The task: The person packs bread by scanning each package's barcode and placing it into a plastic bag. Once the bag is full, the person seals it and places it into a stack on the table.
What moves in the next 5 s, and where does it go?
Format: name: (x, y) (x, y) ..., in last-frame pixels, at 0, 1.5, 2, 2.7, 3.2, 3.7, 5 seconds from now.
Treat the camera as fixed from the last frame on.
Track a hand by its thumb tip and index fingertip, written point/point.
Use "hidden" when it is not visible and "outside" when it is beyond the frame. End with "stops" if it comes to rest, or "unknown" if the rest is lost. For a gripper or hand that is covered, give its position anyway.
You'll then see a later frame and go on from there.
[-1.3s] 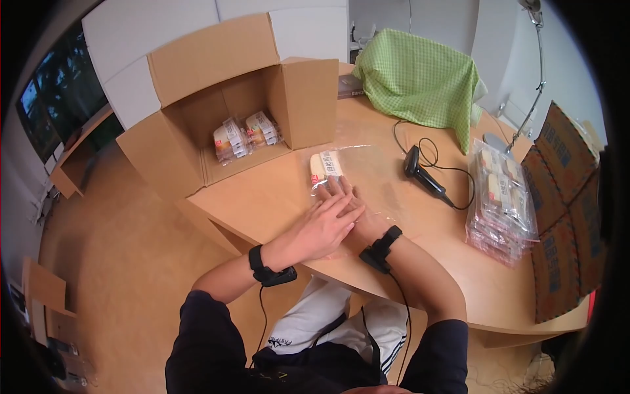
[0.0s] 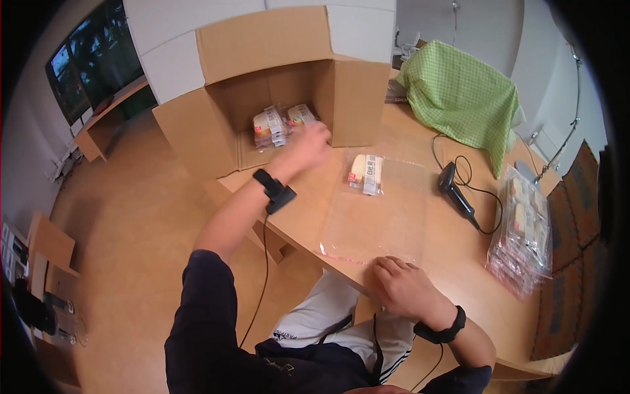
black barcode scanner: (455, 192) (455, 192) (451, 178) (458, 157) (441, 166) (441, 168) (451, 170)
wrapped bread slice: (300, 117) (404, 155) (399, 161) (395, 155) (394, 155) (393, 154) (398, 158)
left hand: (326, 149)/(326, 137) (403, 150)/(404, 149) (395, 159)/(398, 157) (392, 156)/(396, 153) unknown
right hand: (376, 288)/(381, 263) (436, 159)/(439, 154) (446, 183)/(454, 174) (454, 170)/(457, 170) (442, 180)/(445, 181) (443, 181)/(446, 182) (449, 183)/(456, 175)

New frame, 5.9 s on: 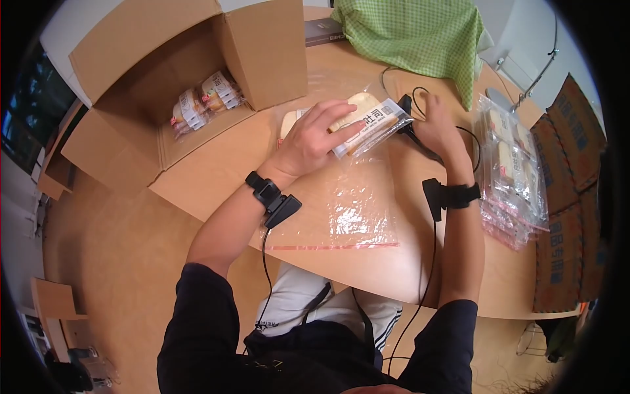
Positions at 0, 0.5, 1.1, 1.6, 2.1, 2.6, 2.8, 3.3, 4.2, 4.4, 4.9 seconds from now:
clear plastic bag with red seal strip: (335, 192) (335, 192) (335, 192) (335, 192) (331, 168) (336, 166) (332, 171) (329, 172) (331, 163) stops
wrapped bread slice: (367, 124) (366, 120) (357, 134) (336, 219) (346, 292) (361, 281) (358, 279) (355, 270) (356, 228) (362, 214) (356, 175)
left hand: (343, 140)/(363, 124) (343, 154)/(358, 119) (334, 120)/(341, 117) (323, 122)/(339, 134) (335, 243)/(335, 226) (344, 232)/(344, 222) (343, 230)/(345, 217) (340, 228)/(344, 220) (348, 207)/(344, 206) (349, 204)/(345, 203) (348, 201)/(345, 198)
right hand: (415, 117)/(421, 99) (386, 102)/(395, 86) (372, 134)/(371, 102) (374, 234)/(354, 208) (381, 311)/(367, 284) (393, 306)/(386, 279) (393, 300)/(387, 276) (385, 289)/(384, 267) (381, 234)/(381, 219) (382, 222)/(386, 213) (350, 252)/(350, 237)

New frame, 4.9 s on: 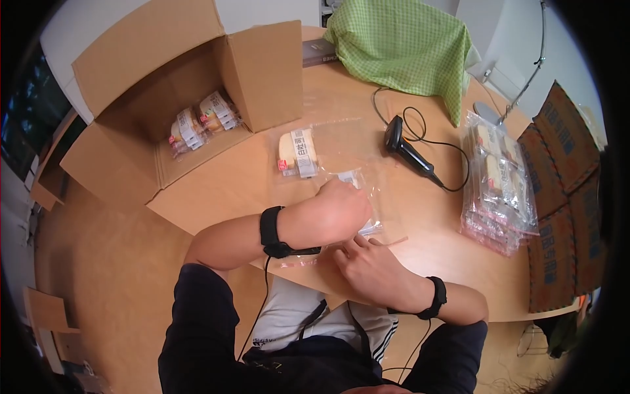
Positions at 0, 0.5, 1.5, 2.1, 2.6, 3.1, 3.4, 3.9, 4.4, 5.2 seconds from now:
clear plastic bag with red seal strip: (328, 179) (332, 176) (329, 180) (326, 183) (337, 198) stops
wrapped bread slice: (352, 195) (336, 176) (355, 163) (344, 144) (352, 148) stops
wrapped bread slice with green label: (186, 130) (186, 130) (186, 130) (186, 130) (186, 130) (192, 120) (195, 109) (187, 124) (211, 115) (323, 116)
left hand: (346, 220)/(342, 217) (350, 221)/(347, 216) (355, 222)/(351, 217) (356, 226)/(349, 224) (341, 187)/(324, 186) (219, 123)/(217, 117) (215, 118)/(208, 105) (222, 126)/(212, 116) (212, 125)/(213, 121) (306, 110)/(315, 109)
right hand: (349, 267)/(347, 254) (329, 265)/(324, 232) (344, 233)/(344, 197) (342, 227)/(344, 184) (359, 267)/(355, 253) (491, 391)/outside (477, 357)/(318, 387) (442, 376)/outside (339, 347)/(316, 372) (364, 121)/(371, 98)

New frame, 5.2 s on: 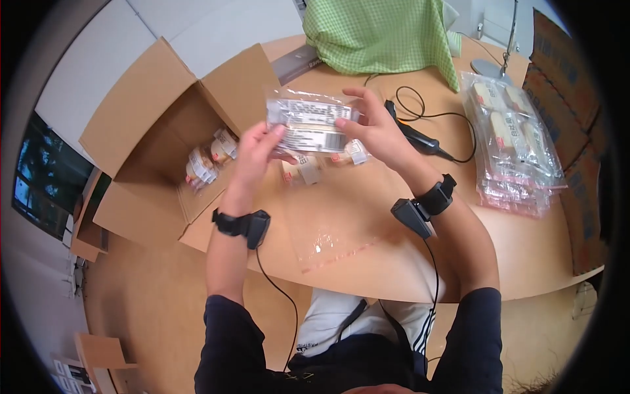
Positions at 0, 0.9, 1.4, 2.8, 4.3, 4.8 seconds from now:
black barcode scanner: (413, 135) (392, 123) (377, 102) (399, 111) hidden (410, 129)
wrapped bread slice with green label: (308, 124) (320, 136) (314, 132) (312, 131) (359, 144) (346, 172)
left hand: (279, 128)/(291, 123) (312, 146)/(322, 140) (304, 141)/(316, 135) (305, 144)/(313, 135) (318, 156)/(310, 130) (316, 158)/(324, 159)
right hand: (334, 121)/(341, 95) (403, 133)/(404, 123) (385, 121)/(393, 118) (399, 129)/(406, 120) (362, 106)/(360, 105) (340, 150)/(347, 141)

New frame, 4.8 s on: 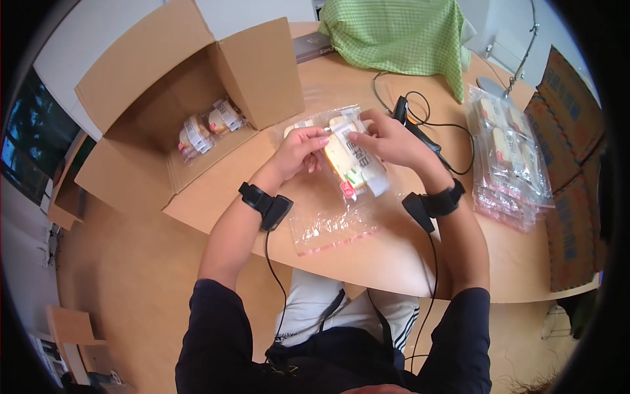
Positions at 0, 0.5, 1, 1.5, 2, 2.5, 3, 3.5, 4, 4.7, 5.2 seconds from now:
clear plastic bag with red seal strip: (333, 195) (333, 195) (339, 175) (338, 175) (332, 176) (324, 169) (337, 166) (339, 176) stops
wrapped bread slice with green label: (354, 158) (402, 205) (411, 258) (388, 242) (363, 234) (331, 188) (317, 186) (314, 197) stops
wrapped bread slice: (195, 136) (195, 136) (195, 136) (195, 136) (195, 136) (195, 136) (195, 136) (195, 136) (195, 136) (190, 136) (310, 125)
left hand: (326, 139)/(333, 143) (336, 154)/(340, 161) (357, 224)/(365, 205) (355, 213)/(359, 207) (353, 218)/(356, 212) (361, 228)/(365, 213) (362, 207)/(362, 199) (305, 130)/(302, 129) (209, 121)/(196, 117) (194, 129)/(173, 118) (295, 126)/(306, 108)
right hand: (354, 135)/(359, 127) (410, 193)/(403, 173) (423, 242)/(419, 233) (419, 233)/(407, 222) (385, 240)/(377, 215) (358, 240)/(355, 216) (360, 229)/(354, 210) (343, 229)/(340, 188) (344, 228)/(342, 191) (345, 230)/(346, 194) (347, 230)/(349, 195)

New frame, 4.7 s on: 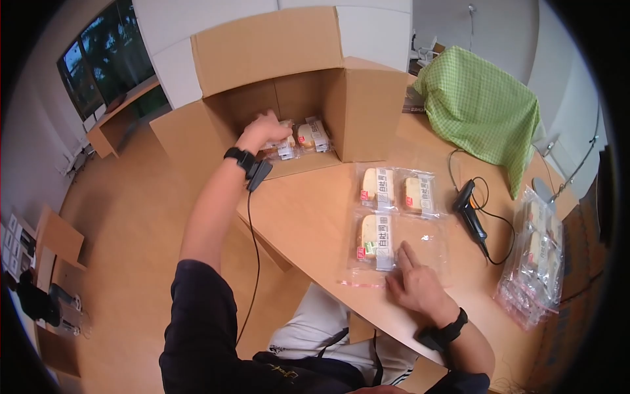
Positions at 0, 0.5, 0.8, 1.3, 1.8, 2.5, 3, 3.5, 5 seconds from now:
black barcode scanner: (469, 212) (469, 212) (469, 212) (469, 212) (468, 209) (489, 200) (457, 219) stops
wrapped bread slice: (278, 138) (404, 183) (434, 187) (419, 191) (418, 190) (417, 192) (417, 191) (416, 192) (411, 187)
left hand: (287, 135)/(268, 114) (397, 180)/(406, 166) (420, 172)/(438, 177) (407, 178)/(430, 182) (405, 179)/(428, 186) (404, 179)/(428, 180) (402, 178)/(428, 182) (403, 180)/(427, 183) (402, 168)/(426, 182)
right hand: (392, 280)/(404, 250) (394, 281)/(406, 251) (395, 280)/(406, 256) (411, 293)/(412, 279) (473, 233)/(483, 208) (472, 233)/(478, 210) (465, 248)/(462, 229) (465, 249)/(462, 230) (461, 240)/(472, 219)

